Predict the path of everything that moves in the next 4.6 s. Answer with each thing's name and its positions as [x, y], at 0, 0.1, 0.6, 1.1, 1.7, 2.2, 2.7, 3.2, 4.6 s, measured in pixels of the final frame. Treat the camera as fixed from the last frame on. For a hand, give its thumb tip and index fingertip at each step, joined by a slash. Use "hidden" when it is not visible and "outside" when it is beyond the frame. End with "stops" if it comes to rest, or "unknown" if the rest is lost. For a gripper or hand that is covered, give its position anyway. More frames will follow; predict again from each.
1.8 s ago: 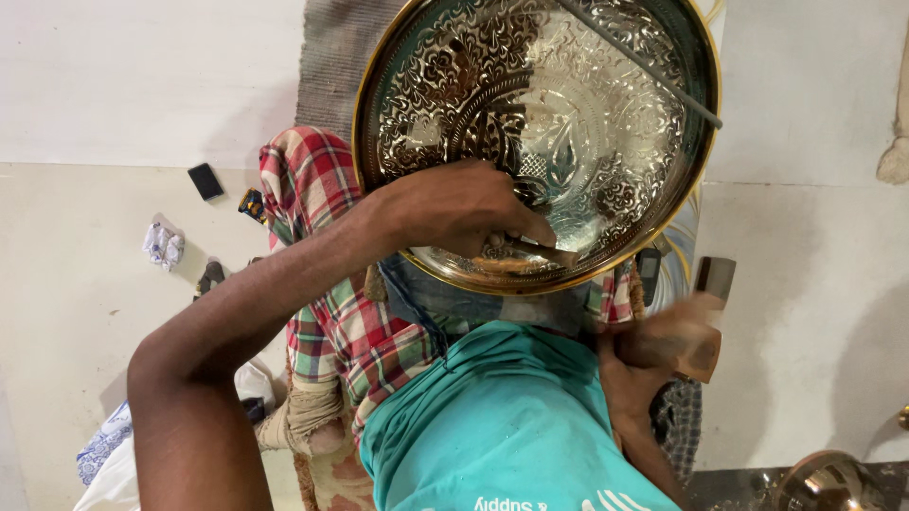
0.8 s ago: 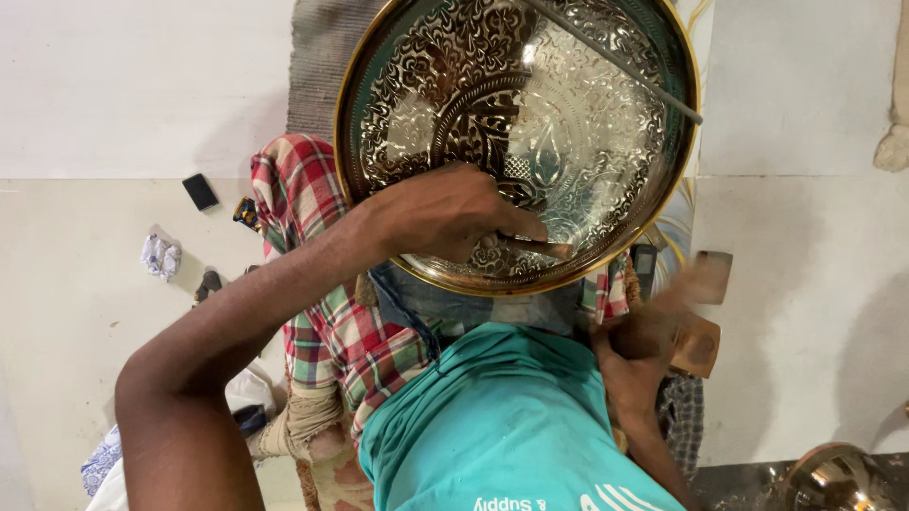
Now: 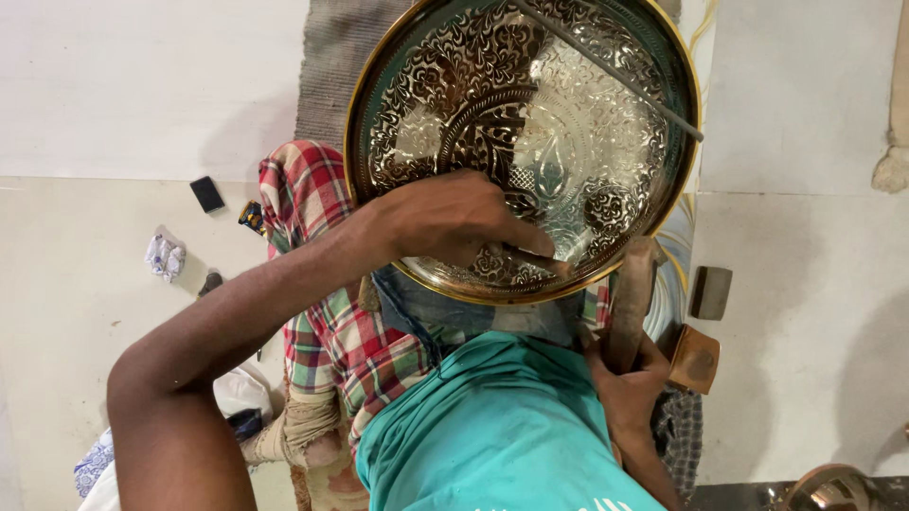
wooden mallet stick: [631, 301] [629, 305] [688, 340] [614, 304] [601, 312] [638, 312] [631, 299] [636, 308] [683, 369]
left hand: [488, 234]/[567, 250] [484, 241]/[567, 253] [491, 238]/[563, 258] [485, 243]/[553, 261] [479, 245]/[560, 259] [489, 234]/[566, 253] [482, 242]/[559, 254] [494, 229]/[569, 238] [506, 247]/[548, 260]
right hand: [577, 311]/[595, 311] [577, 318]/[592, 316] [604, 308]/[616, 310] [593, 323]/[603, 315] [593, 325]/[625, 300] [595, 311]/[606, 318] [597, 327]/[601, 315] [583, 309]/[595, 304] [604, 266]/[613, 277]

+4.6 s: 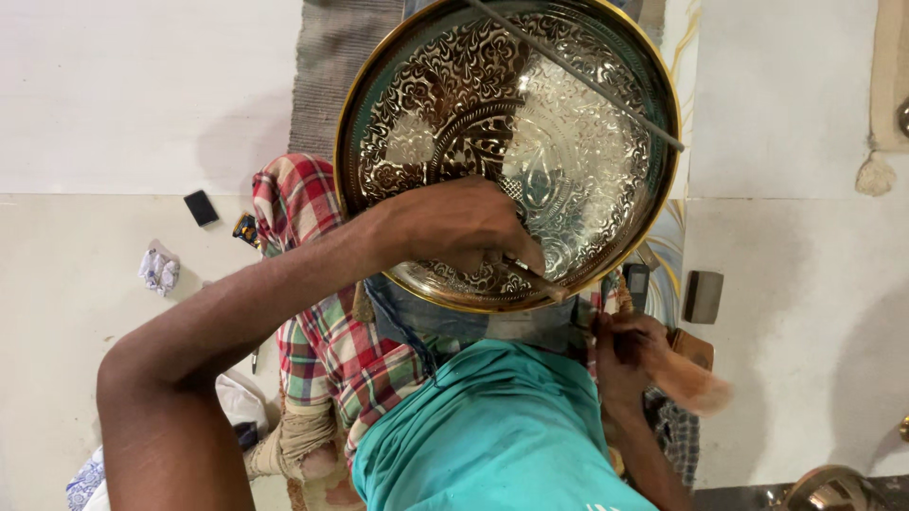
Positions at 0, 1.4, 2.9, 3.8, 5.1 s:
wooden mallet stick: [679, 373] [655, 376] [721, 248] [667, 277] [574, 329]
small metal chisel: [531, 278] [525, 287] [490, 349] [460, 274] [505, 292]
round engraved brass tray: [507, 150] [507, 150] [498, 149] [449, 161] [449, 161]
left hand: [500, 254]/[542, 266] [493, 254]/[532, 274] [482, 333]/[478, 290] [455, 304]/[459, 288] [482, 301]/[523, 283]
right hand: [598, 272]/[608, 282] [586, 280]/[604, 300] [626, 231]/[649, 219] [587, 273]/[625, 269] [568, 356]/[579, 328]

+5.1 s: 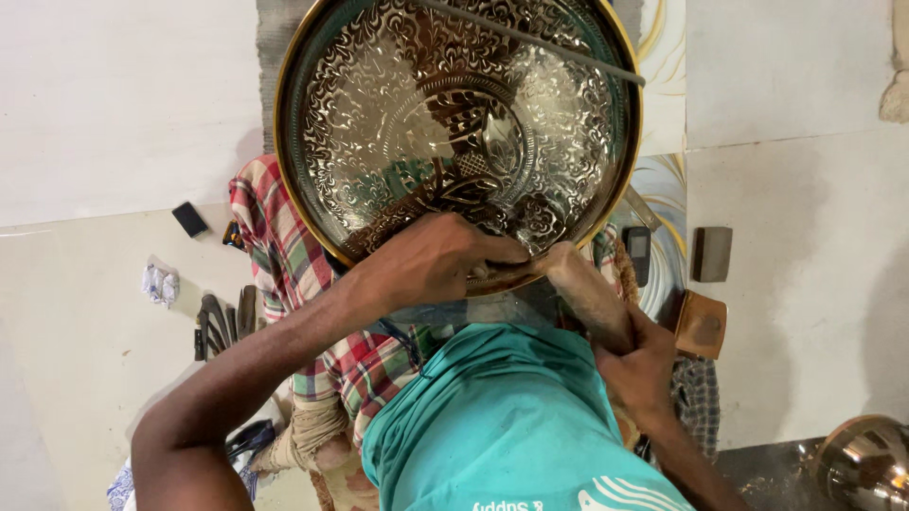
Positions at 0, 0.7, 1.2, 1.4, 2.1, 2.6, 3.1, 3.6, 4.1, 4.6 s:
wooden mallet stick: [591, 298] [600, 299] [614, 286] [556, 251] [520, 239] [577, 229] [536, 246] [543, 255] [548, 233] [523, 259]
small metal chisel: [514, 268] [511, 276] [486, 251] [492, 254] [480, 263] [489, 268] [487, 271] [484, 262] [483, 268] [473, 280]
left hand: [492, 280]/[531, 257] [497, 279]/[532, 257] [445, 266]/[494, 231] [442, 278]/[490, 238] [434, 291]/[481, 246] [439, 296]/[489, 253] [449, 295]/[493, 257] [445, 289]/[487, 248] [435, 297]/[479, 254] [465, 298]/[500, 258]
right hand: [587, 326]/[596, 296] [579, 312]/[598, 289] [556, 323]/[567, 311] [561, 317]/[587, 294] [576, 309]/[586, 267] [569, 304]/[581, 271] [570, 317]/[579, 293] [557, 325]/[565, 298] [555, 321]/[570, 289] [578, 324]/[585, 287]

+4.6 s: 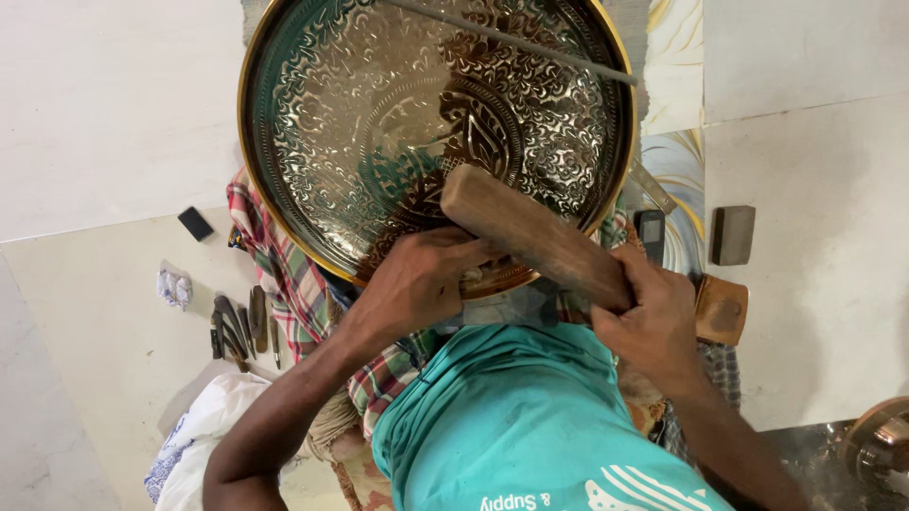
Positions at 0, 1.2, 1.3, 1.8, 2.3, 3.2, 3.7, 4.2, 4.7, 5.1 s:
wooden mallet stick: [538, 237] [540, 210] [569, 187] [516, 206] [507, 213] [551, 199] [553, 212] [482, 170] [521, 174] [512, 216]
small metal chisel: [486, 263] [480, 248] [483, 244] [479, 247] [480, 259] [498, 258] [464, 247] [470, 238] [492, 250] [484, 260]
left hand: [479, 281]/[513, 240] [434, 268]/[476, 234] [433, 268]/[476, 235] [441, 273]/[479, 233] [441, 290]/[478, 242] [447, 290]/[490, 244] [452, 272]/[467, 242] [453, 265]/[467, 237] [444, 273]/[484, 242] [447, 284]/[491, 244]
right hand: [596, 301]/[603, 263] [566, 306]/[585, 279] [574, 293]/[594, 264] [591, 288]/[590, 256] [585, 300]/[599, 253] [594, 299]/[598, 258] [568, 330]/[592, 302] [600, 266]/[596, 222] [598, 273]/[608, 239] [580, 306]/[596, 256]

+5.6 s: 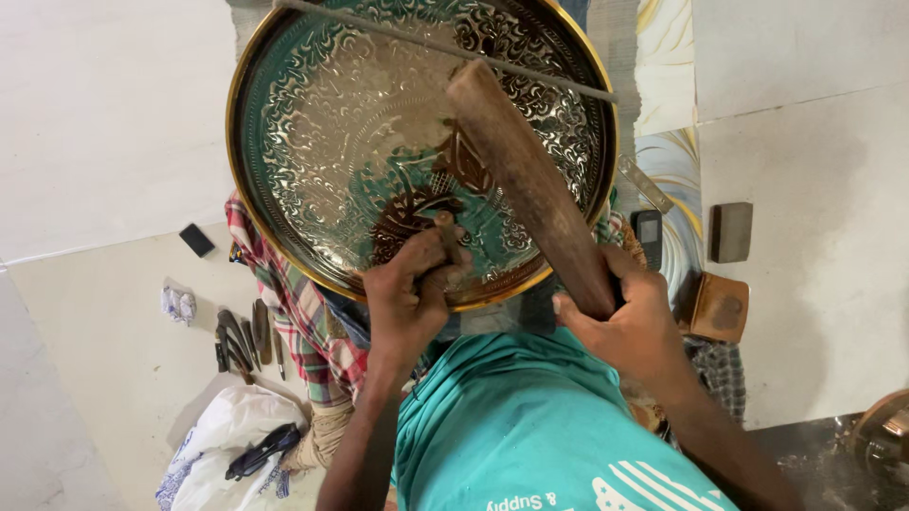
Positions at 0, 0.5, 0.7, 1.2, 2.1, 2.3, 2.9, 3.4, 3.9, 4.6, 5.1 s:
wooden mallet stick: [533, 189] [474, 122] [445, 199] [445, 150] [436, 206] [440, 206] [433, 182] [429, 205] [459, 196] [450, 154] [415, 97]
small metal chisel: [449, 236] [464, 246] [464, 254] [469, 248] [467, 259] [467, 257] [459, 244] [461, 251] [477, 247] [452, 236] [465, 234]
right hand: [560, 301]/[576, 265] [570, 259]/[577, 223] [581, 269]/[565, 217] [573, 261]/[577, 219] [580, 266]/[564, 210] [580, 260]/[575, 213] [564, 260]/[552, 217] [580, 252]/[559, 208] [590, 265]/[572, 209] [558, 257]/[560, 228] [553, 239]/[557, 210]

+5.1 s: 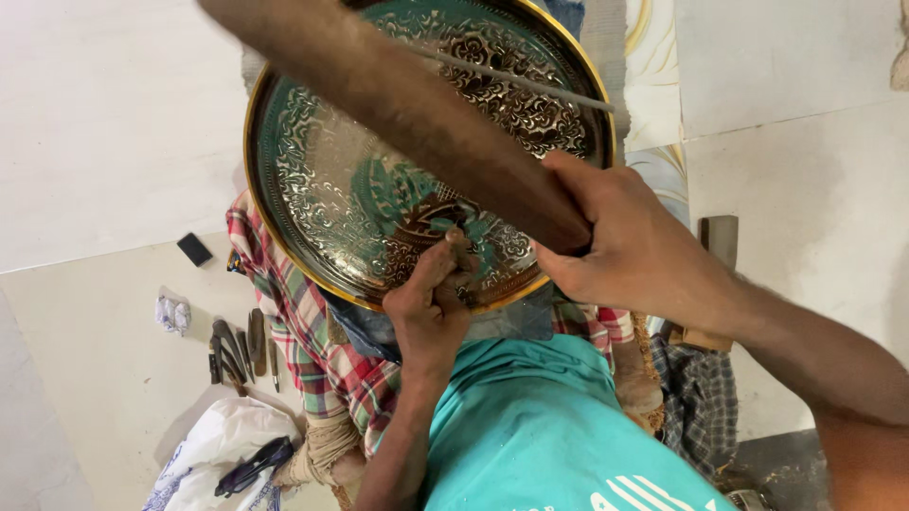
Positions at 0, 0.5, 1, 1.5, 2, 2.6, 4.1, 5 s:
wooden mallet stick: [412, 114] [406, 185] [411, 212] [400, 181] [455, 106] [415, 237] [343, 209] [375, 230]
small metal chisel: [459, 248] [460, 253] [461, 263] [460, 252] [432, 251] [450, 275] [454, 269] [450, 277]
left hand: [444, 277]/[456, 237] [446, 283]/[457, 251] [450, 299]/[452, 250] [450, 291]/[454, 248] [450, 270]/[447, 250] [444, 275]/[453, 256] [437, 282]/[440, 246] [436, 292]/[440, 260]
right hand: [546, 252]/[550, 224] [557, 256]/[534, 183] [574, 257]/[546, 204] [565, 255]/[556, 213] [520, 246]/[526, 201] [567, 247]/[540, 211] [542, 268]/[523, 207] [543, 264]/[525, 215]

